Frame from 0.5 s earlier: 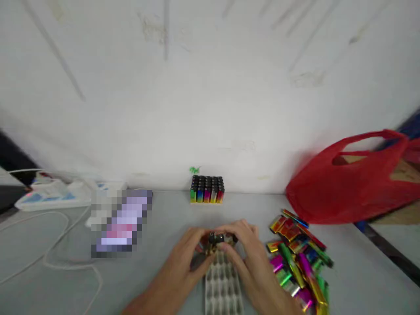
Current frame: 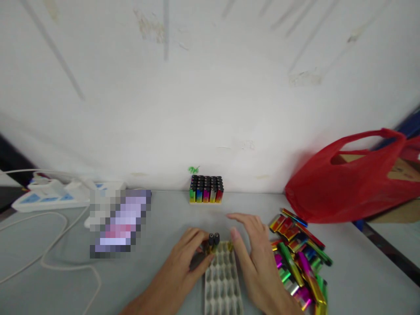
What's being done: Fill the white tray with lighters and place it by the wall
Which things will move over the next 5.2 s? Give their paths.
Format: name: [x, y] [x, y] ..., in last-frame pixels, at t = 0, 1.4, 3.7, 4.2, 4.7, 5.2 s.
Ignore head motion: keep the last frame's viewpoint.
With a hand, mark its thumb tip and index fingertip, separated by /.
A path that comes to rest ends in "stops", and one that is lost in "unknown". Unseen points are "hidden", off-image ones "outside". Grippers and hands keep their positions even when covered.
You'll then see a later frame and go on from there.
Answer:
silver-gold lighter: [277, 223] [245, 222] [255, 227] stops
right hand: [234, 230]/[228, 219] [238, 224]/[239, 225] [254, 215]/[254, 244] [253, 215]/[252, 244] [253, 215]/[254, 245] [248, 219]/[255, 244]

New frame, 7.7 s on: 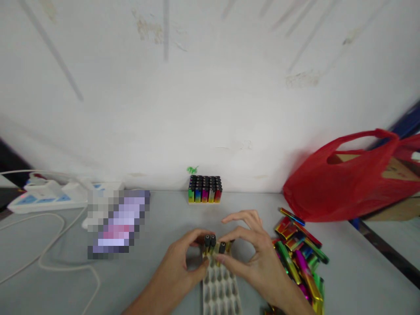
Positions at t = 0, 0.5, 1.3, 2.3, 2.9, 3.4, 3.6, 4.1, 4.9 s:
blue-gold lighter: [292, 216] [292, 216] hidden [241, 218] [242, 219] [251, 220] [249, 220] [255, 226] [251, 226]
right hand: [218, 253]/[218, 246] [224, 250]/[221, 246] [260, 212]/[267, 206] [248, 220]/[243, 219] [242, 223]/[240, 222] [245, 214]/[245, 226] [245, 212]/[239, 221] [250, 215]/[256, 240] [247, 214]/[253, 241]

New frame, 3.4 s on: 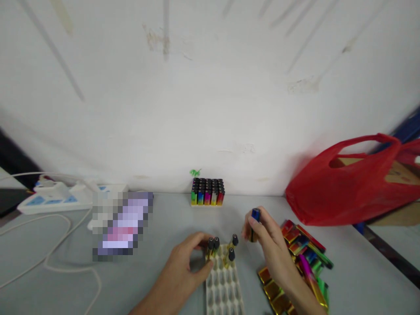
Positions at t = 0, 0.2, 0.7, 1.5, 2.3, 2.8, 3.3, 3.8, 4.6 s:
blue-gold lighter: [255, 223] [252, 223] [258, 230] [254, 230] [252, 230] [251, 231] [247, 228] [232, 227] [223, 244]
right hand: [248, 218]/[248, 230] [248, 216]/[241, 224] [253, 219]/[259, 244] [250, 217]/[256, 245] [250, 216]/[251, 241] [247, 220]/[252, 244] [250, 214]/[241, 221] [240, 221]/[232, 220] [225, 239]/[217, 235]

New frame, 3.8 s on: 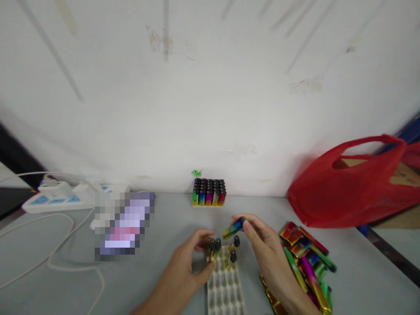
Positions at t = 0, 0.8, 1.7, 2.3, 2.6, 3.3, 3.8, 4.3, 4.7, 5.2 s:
blue-gold lighter: [234, 228] [225, 246] stops
red-gold lighter: [287, 230] [287, 230] [255, 233] [242, 233] [248, 227] [252, 236] [250, 237] [253, 238] [254, 232] [240, 229]
left hand: [209, 266]/[217, 239] [211, 266]/[219, 246] stops
right hand: [242, 222]/[234, 222] [227, 240]/[219, 236] [260, 225]/[257, 216] [242, 236]/[232, 226] [240, 228]/[238, 231] [248, 223]/[253, 251] [246, 221]/[247, 249] [248, 226]/[253, 250] [252, 217]/[250, 235] [243, 222]/[238, 222]

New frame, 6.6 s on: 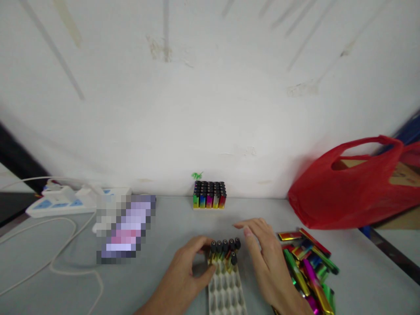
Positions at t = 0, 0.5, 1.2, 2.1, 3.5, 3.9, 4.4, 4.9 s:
white plastic lighter tray: [226, 285] [226, 284] [226, 286] [228, 285] [230, 282] [235, 285] [236, 284] [234, 280]
pink-red and gold lighter: [316, 242] [316, 242] [244, 227] [248, 227] [252, 238] [252, 238] [254, 240] [243, 236]
left hand: [210, 266]/[217, 247] [209, 267]/[218, 248] [215, 268]/[219, 229] [209, 264]/[213, 238] [209, 296]/[216, 227] [216, 309]/[217, 228] [212, 312]/[217, 229] [214, 308]/[217, 229]
right hand: [246, 228]/[234, 227] [270, 222]/[289, 224] [255, 231]/[237, 220] [248, 218]/[251, 230] [250, 220]/[249, 251] [252, 220]/[253, 251] [250, 225]/[254, 253] [251, 222]/[236, 239]

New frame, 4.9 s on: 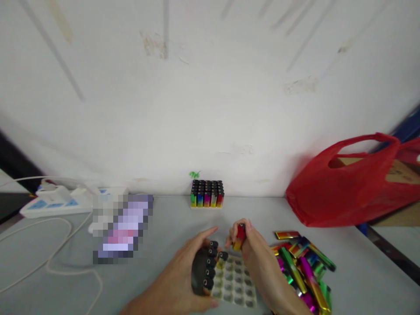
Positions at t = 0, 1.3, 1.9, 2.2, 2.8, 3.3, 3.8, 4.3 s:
white plastic lighter tray: [232, 281] [234, 283] [234, 277] [232, 268] [231, 268] [231, 267] stops
pink-red and gold lighter: [240, 237] [222, 249] [218, 241] stops
silver-gold lighter: [287, 234] [287, 234] [262, 234] [255, 233] [242, 229] [245, 229] [250, 236] [244, 242]
left hand: [211, 309]/[215, 230] [211, 309]/[214, 232] [211, 306]/[216, 232] [211, 293]/[216, 231] [212, 292]/[217, 232] [211, 296]/[217, 233] [212, 289]/[214, 230] [212, 288]/[215, 230]
right hand: [249, 222]/[234, 239] [222, 247]/[220, 253] [261, 230]/[273, 222] [251, 231]/[249, 212] [242, 233]/[237, 236] [248, 234]/[239, 228] [250, 219]/[250, 252] [243, 227]/[244, 259]

